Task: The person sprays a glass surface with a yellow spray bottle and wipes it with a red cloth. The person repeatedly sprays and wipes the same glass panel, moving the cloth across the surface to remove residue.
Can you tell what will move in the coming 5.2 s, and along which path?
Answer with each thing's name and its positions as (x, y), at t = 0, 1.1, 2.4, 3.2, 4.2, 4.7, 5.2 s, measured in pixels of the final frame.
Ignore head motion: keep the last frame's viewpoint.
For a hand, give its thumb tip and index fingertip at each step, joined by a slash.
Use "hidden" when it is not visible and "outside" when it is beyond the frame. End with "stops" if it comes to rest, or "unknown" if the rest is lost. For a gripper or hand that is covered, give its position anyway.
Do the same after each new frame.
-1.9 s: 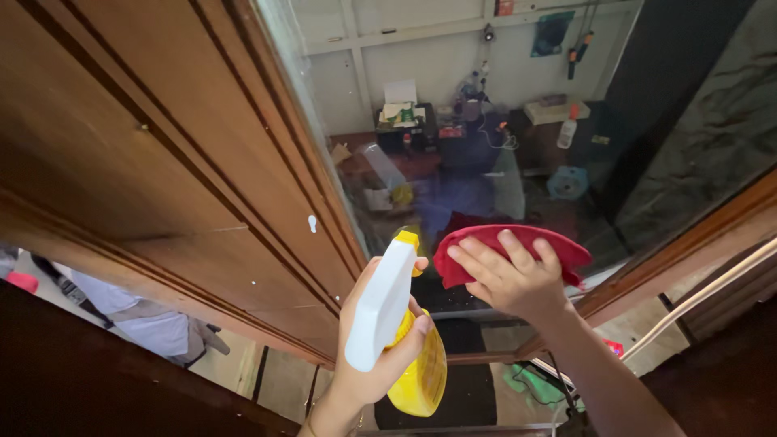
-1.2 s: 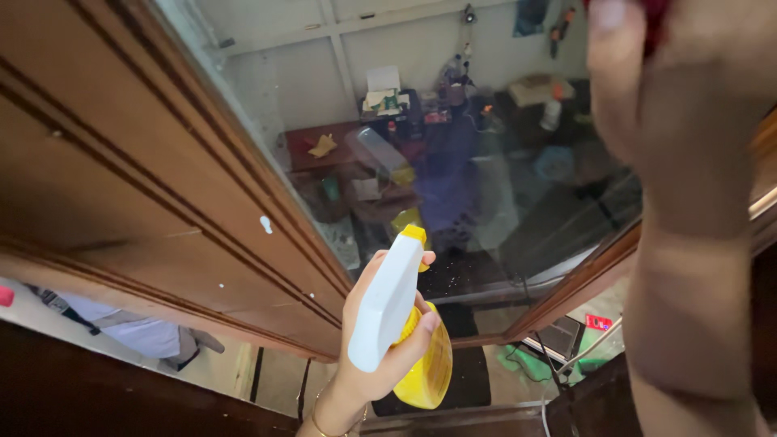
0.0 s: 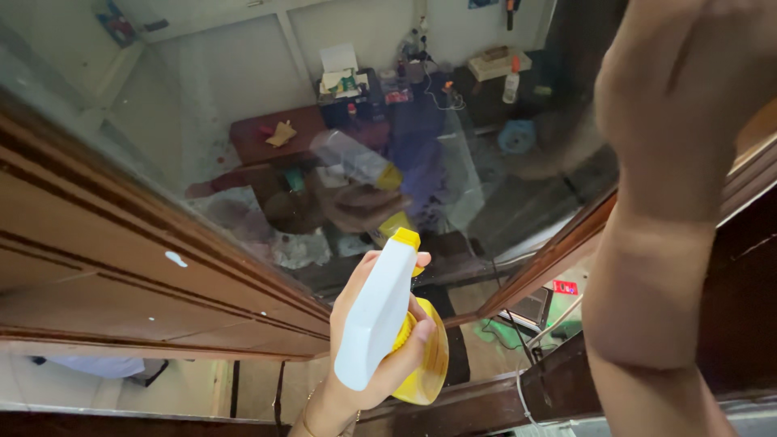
yellow spray bottle with white head: (398, 325) (414, 323) (408, 305) (373, 285) (343, 298) (323, 303) (302, 309)
red cloth: hidden (625, 133) (624, 53) outside outside outside (386, 127)
left hand: (422, 326)/(420, 260) (437, 324)/(434, 261) (435, 304)/(419, 226) (401, 282)/(364, 203) (371, 288)/(333, 212) (352, 291)/(324, 216) (332, 300)/(308, 227)

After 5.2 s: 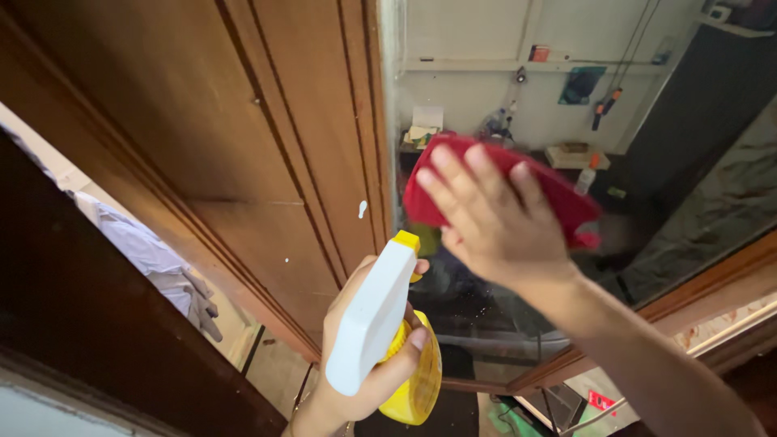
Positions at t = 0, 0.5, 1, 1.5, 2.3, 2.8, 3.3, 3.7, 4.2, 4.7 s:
yellow spray bottle with white head: (391, 333) (366, 344) (357, 345) (329, 347) (333, 341) (334, 337) (341, 333) (359, 336) (376, 346) (378, 345)
red cloth: (495, 194) (662, 26) (472, 179) (462, 25) (474, 173) (467, 9) outside (601, 77) (434, 183) (656, 72)
left hand: (417, 333)/(417, 262) (395, 343)/(393, 273) (386, 344)/(389, 277) (358, 346)/(357, 273) (359, 342)/(360, 274) (363, 337)/(361, 266) (369, 332)/(366, 260) (385, 341)/(386, 266) (398, 354)/(399, 272) (401, 349)/(399, 273)
right hand: (448, 212)/(428, 162) (636, 80)/(647, 35) (418, 219)/(371, 169) (433, 87)/outside (417, 200)/(388, 149) (405, 83)/outside (556, 72)/outside (489, 89)/outside (377, 208)/(354, 152) (542, 95)/outside

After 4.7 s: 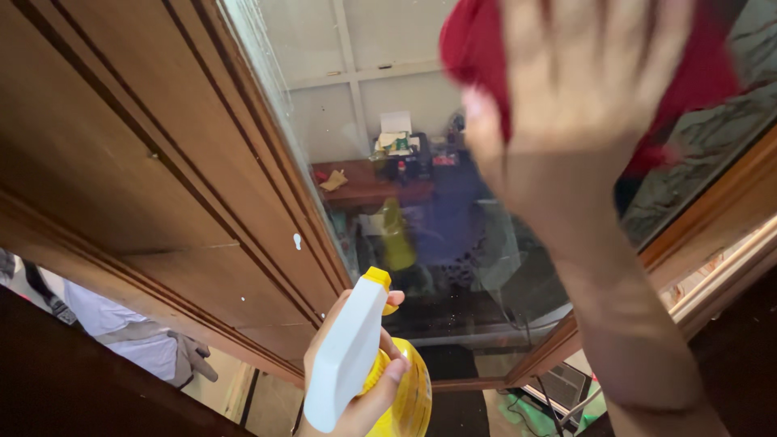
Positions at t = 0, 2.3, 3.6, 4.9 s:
yellow spray bottle with white head: (370, 361) (449, 358) (434, 372) (408, 382)
red cloth: (585, 67) outside hidden (479, 277)
left hand: (394, 361)/(381, 287) (476, 371)/(481, 295) (459, 384)/(461, 308) (431, 388)/(423, 315)
right hand: (486, 100)/outside (701, 90)/outside unknown

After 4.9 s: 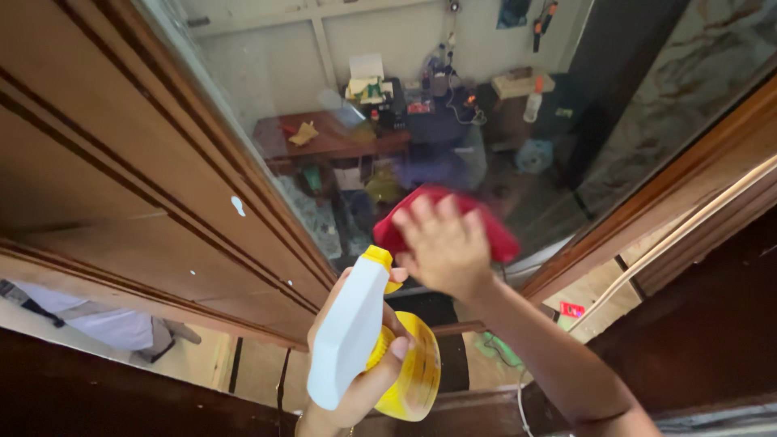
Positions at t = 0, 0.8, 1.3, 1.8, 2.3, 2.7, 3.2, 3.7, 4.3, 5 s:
yellow spray bottle with white head: (371, 339) (342, 355) (333, 361) (319, 373) (316, 374) (314, 377) (305, 382) (301, 379) (296, 382) (291, 380)
red cloth: (447, 226) (541, 201) (472, 252) (529, 195) (433, 274) (535, 151) (460, 224) (456, 197) (461, 138) (434, 159)
left hand: (397, 343)/(385, 270) (365, 354)/(358, 303) (360, 360)/(347, 313) (347, 369)/(329, 321) (343, 373)/(329, 323) (338, 377)/(322, 326) (332, 377)/(306, 325) (329, 374)/(303, 320) (326, 378)/(306, 324) (321, 377)/(306, 320)
right hand: (407, 245)/(410, 201) (499, 210)/(557, 179) (432, 264)/(452, 231) (473, 187)/(508, 147) (402, 295)/(389, 268) (450, 201)/(465, 149) (408, 239)/(423, 194) (392, 256)/(382, 217) (399, 175)/(411, 117) (367, 240)/(347, 196)

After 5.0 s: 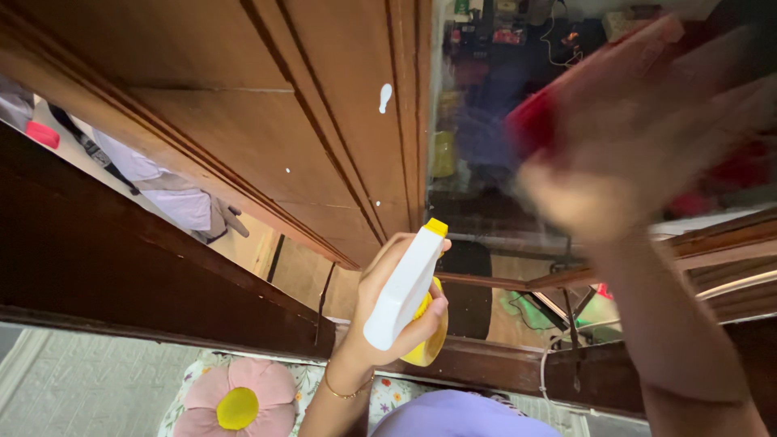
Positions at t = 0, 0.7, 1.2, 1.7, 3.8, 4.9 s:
yellow spray bottle with white head: (410, 295) (408, 296) (404, 294) (395, 297) (385, 307) (406, 296)
red cloth: (631, 115) (629, 74) (592, 75) (572, 1) (464, 20) hidden
left hand: (437, 302)/(442, 245) (436, 302)/(440, 246) (432, 301)/(436, 244) (424, 302)/(424, 242) (414, 311)/(418, 254) (433, 304)/(443, 250)
right hand: (500, 182)/(505, 129) (534, 122)/(580, 36) (487, 126)/(479, 42) (507, 45)/outside (506, 92)/outside unknown

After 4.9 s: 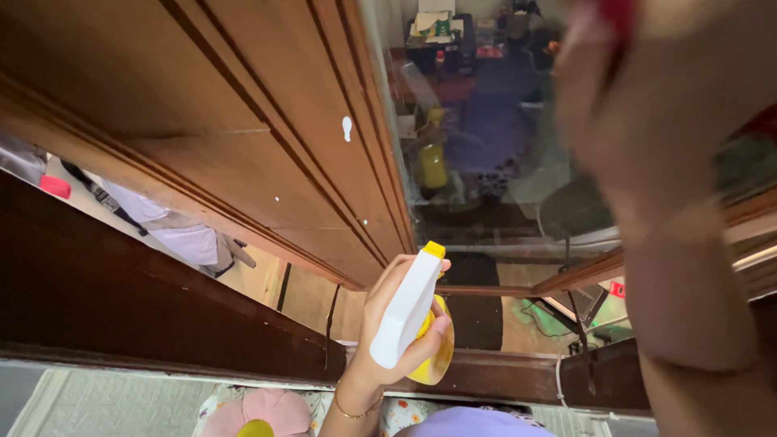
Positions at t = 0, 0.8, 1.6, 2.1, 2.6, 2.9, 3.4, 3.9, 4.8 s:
yellow spray bottle with white head: (414, 316) (423, 309) (432, 302) (455, 311) (460, 317) (465, 315) (470, 312) (479, 319) (468, 321)
red cloth: hidden (563, 190) (512, 256) (609, 254) (721, 248) (549, 292) (703, 248) (629, 270) outside
left hand: (440, 321)/(443, 268) (447, 317)/(452, 263) (457, 309)/(458, 255) (479, 320)/(484, 268) (484, 327)/(495, 274) (490, 326)/(502, 274) (493, 325)/(505, 272) (502, 335)/(518, 281) (490, 335)/(502, 286)

